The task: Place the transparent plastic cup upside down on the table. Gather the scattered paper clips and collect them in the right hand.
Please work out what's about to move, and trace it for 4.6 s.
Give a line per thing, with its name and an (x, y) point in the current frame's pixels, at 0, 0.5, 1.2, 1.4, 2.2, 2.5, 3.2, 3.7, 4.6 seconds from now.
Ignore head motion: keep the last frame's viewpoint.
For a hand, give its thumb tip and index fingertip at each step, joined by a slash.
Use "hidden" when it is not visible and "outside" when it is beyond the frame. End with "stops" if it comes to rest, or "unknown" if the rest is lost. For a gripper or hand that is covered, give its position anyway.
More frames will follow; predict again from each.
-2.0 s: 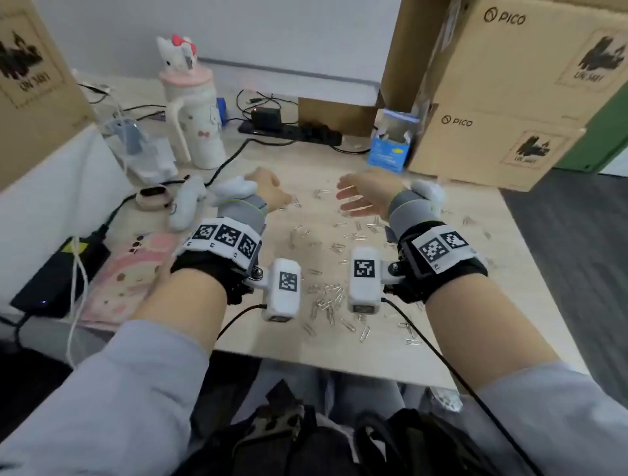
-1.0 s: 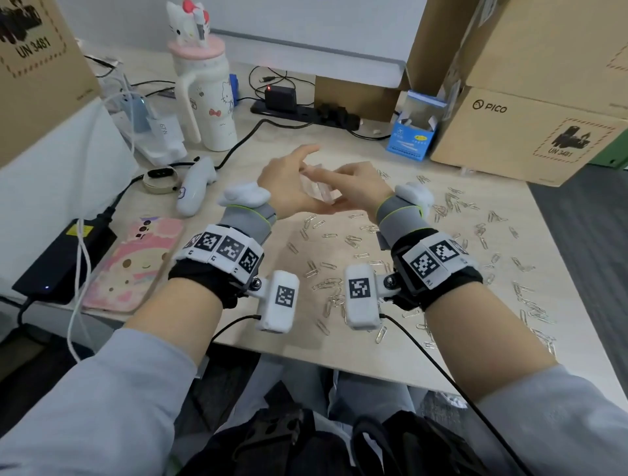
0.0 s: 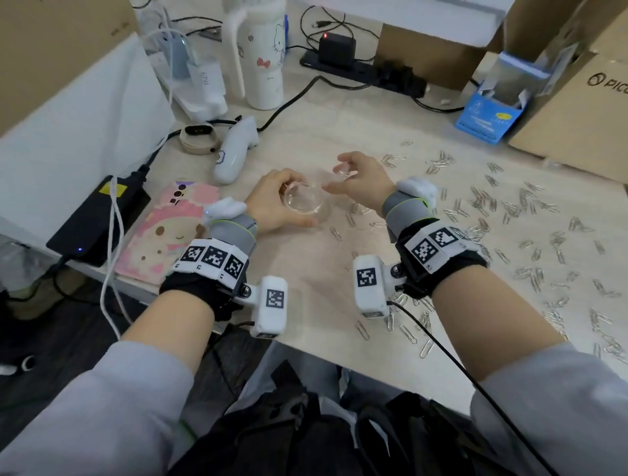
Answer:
clear round plastic lid: (339, 175) (328, 182) hidden hidden hidden hidden hidden hidden hidden
bunch of silver paper clips: hidden hidden hidden hidden hidden hidden (427, 206) (414, 252) (436, 237)
left hand: (323, 223)/(309, 187) (322, 224)/(314, 183) (409, 199)/(393, 158) (399, 206)/(377, 162) (422, 206)/(390, 177) (432, 186)/(420, 152) (431, 217)/(442, 195) (397, 312)/(423, 239) (435, 246)/(438, 242)
right hand: (320, 184)/(336, 158) (331, 170)/(341, 155) (451, 199)/(448, 182) (466, 224)/(472, 203) (446, 228)/(456, 210) (449, 220)/(469, 193) (450, 219)/(465, 193) (445, 244)/(449, 221) (463, 231)/(452, 233)

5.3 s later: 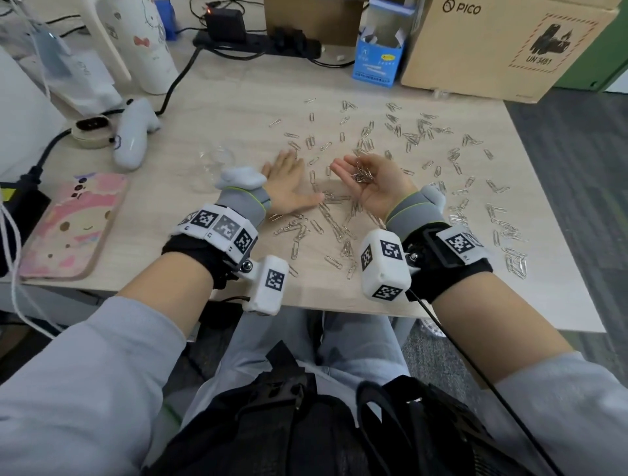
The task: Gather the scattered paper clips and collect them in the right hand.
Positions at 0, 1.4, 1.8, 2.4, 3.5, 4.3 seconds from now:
bunch of silver paper clips: (363, 176) (387, 189) (370, 183) (423, 177) (402, 187) (397, 182)
left hand: (322, 197)/(301, 158) (337, 203)/(336, 198) (361, 172)/(360, 166) (392, 169)/(395, 151) (358, 208)/(353, 195) (387, 172)/(398, 162)
right hand: (357, 158)/(347, 159) (384, 173)/(372, 172) (369, 166)/(356, 170) (423, 161)/(413, 156) (398, 170)/(387, 165) (394, 164)/(387, 160)

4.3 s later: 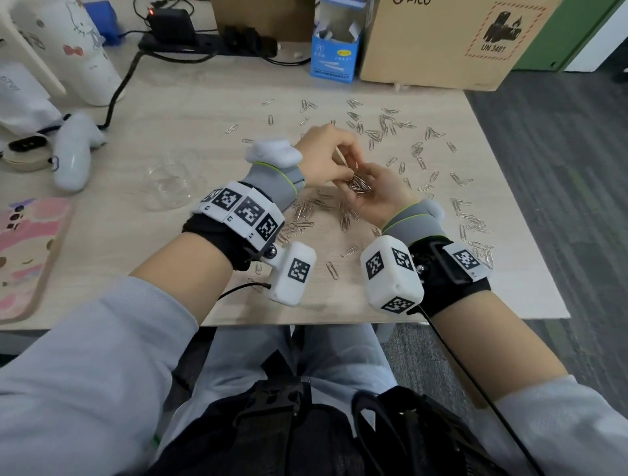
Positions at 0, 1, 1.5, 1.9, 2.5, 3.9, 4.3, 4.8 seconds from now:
bunch of silver paper clips: (360, 184) (363, 173) (342, 189) (335, 192) (350, 192) (377, 196) (355, 195) (332, 193)
left hand: (349, 174)/(359, 163) (315, 187)/(316, 180) (290, 249)/(295, 183) (264, 283)/(277, 195) (306, 231)/(310, 197) (344, 211)/(342, 187) (311, 222)/(300, 211) (292, 235)/(293, 207)
right hand: (356, 166)/(347, 162) (354, 159)/(344, 151) (333, 172)/(321, 167) (326, 176)/(311, 171) (342, 175)/(329, 171) (371, 178)/(358, 170) (349, 177)/(335, 171) (325, 176)/(310, 172)

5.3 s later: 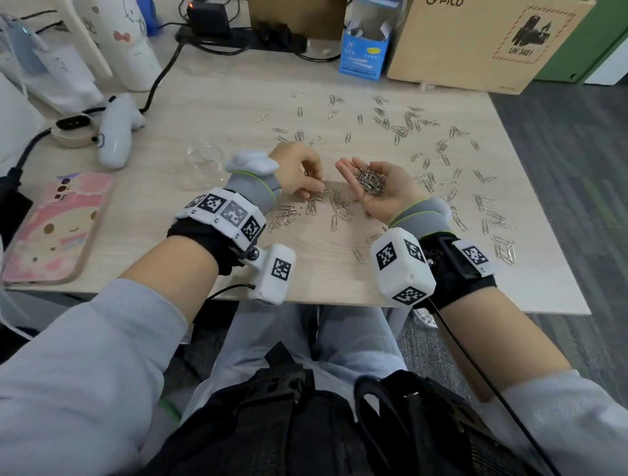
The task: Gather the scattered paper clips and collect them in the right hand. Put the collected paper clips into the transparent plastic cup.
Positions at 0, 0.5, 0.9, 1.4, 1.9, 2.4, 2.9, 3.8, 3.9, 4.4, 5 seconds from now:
transparent plastic cup: (207, 161) (207, 161) (209, 161) (211, 161) (255, 154) (257, 150) (230, 154) (226, 164) (228, 162) (220, 171) (220, 171)
bunch of silver paper clips: (370, 181) (348, 174) (326, 166) (296, 171) (289, 155) (258, 150) (232, 155) (226, 166) (229, 163) (222, 175) (222, 175)
bunch of silver paper clips: hidden hidden hidden hidden hidden (296, 207) (296, 207) (292, 211) (297, 210) (322, 200) (332, 203)
left hand: (320, 190)/(320, 181) (352, 170)/(355, 156) (277, 129)/(281, 121) (235, 174)/(220, 146) (278, 178)/(268, 137) (290, 175)/(274, 140) (262, 170)/(243, 141) (247, 179)/(231, 145) (253, 174)/(239, 141) (289, 221)/(285, 203) (345, 235)/(326, 178)
right hand: (365, 166)/(351, 159) (340, 151)/(327, 142) (318, 150)/(304, 145) (285, 156)/(267, 154) (282, 138)/(260, 141) (279, 105)/(260, 146) (266, 121)/(245, 129) (295, 198)/(287, 195) (309, 199)/(300, 198) (362, 197)/(356, 195) (444, 216)/(484, 204)

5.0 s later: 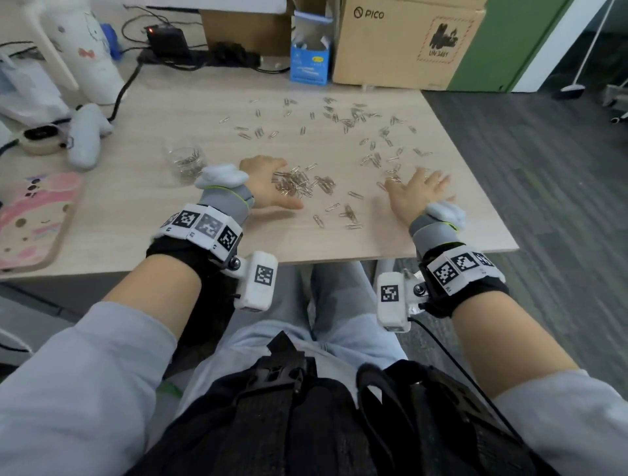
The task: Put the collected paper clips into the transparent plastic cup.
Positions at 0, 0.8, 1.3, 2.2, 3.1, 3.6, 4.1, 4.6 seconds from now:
bunch of silver paper clips: (292, 183) (317, 184) (339, 188) (341, 182) (400, 174) (397, 179) (393, 182) (384, 178)
left hand: (305, 205)/(284, 162) (329, 209)/(303, 171) (347, 203)/(335, 180) (347, 173)/(347, 166) (374, 206)/(371, 172) (358, 201)/(357, 184) (360, 170)/(356, 164) (386, 166)/(397, 159)
right hand: (390, 183)/(422, 171) (365, 201)/(388, 186) (343, 198)/(344, 185) (372, 160)/(361, 159) (398, 164)/(391, 151) (399, 159)/(386, 153) (394, 162)/(378, 158) (380, 156)/(375, 147)

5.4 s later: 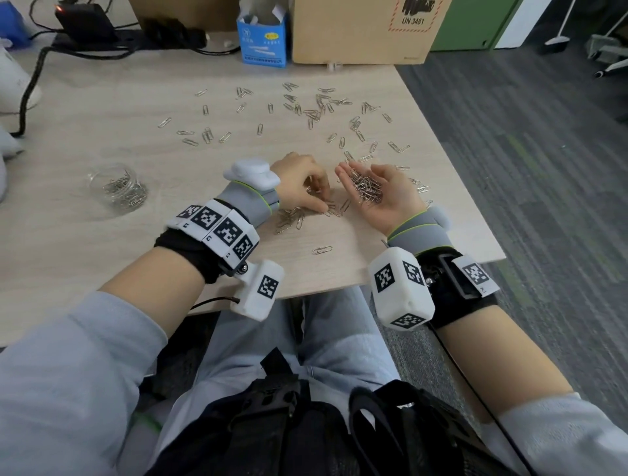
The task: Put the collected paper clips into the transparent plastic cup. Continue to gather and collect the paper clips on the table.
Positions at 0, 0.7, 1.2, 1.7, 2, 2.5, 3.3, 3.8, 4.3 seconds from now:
transparent plastic cup: (119, 187) (119, 187) (119, 187) (119, 187) (118, 185) (117, 182) (177, 177) (168, 178) hidden
bunch of silver paper clips: (125, 192) (125, 192) (125, 192) (125, 192) (122, 190) (118, 185) (178, 179) (170, 180) hidden
bunch of silver paper clips: (367, 187) (345, 187) (316, 183) (267, 171) (234, 174) (210, 174) (174, 176) (158, 178) hidden
left hand: (329, 212)/(327, 198) (297, 212)/(298, 202) (301, 174)/(305, 162) (228, 133)/(242, 124) (169, 172)/(143, 139) (141, 196)/(99, 165) (195, 199)/(185, 161) (182, 195)/(168, 159) (238, 177)/(231, 145)
right hand: (367, 167)/(348, 163) (344, 172)/(326, 162) (313, 167)/(293, 164) (260, 156)/(240, 151) (226, 162)/(202, 158) (203, 162)/(176, 160) (182, 138)/(168, 167) (194, 141)/(169, 155) (285, 155)/(276, 147)

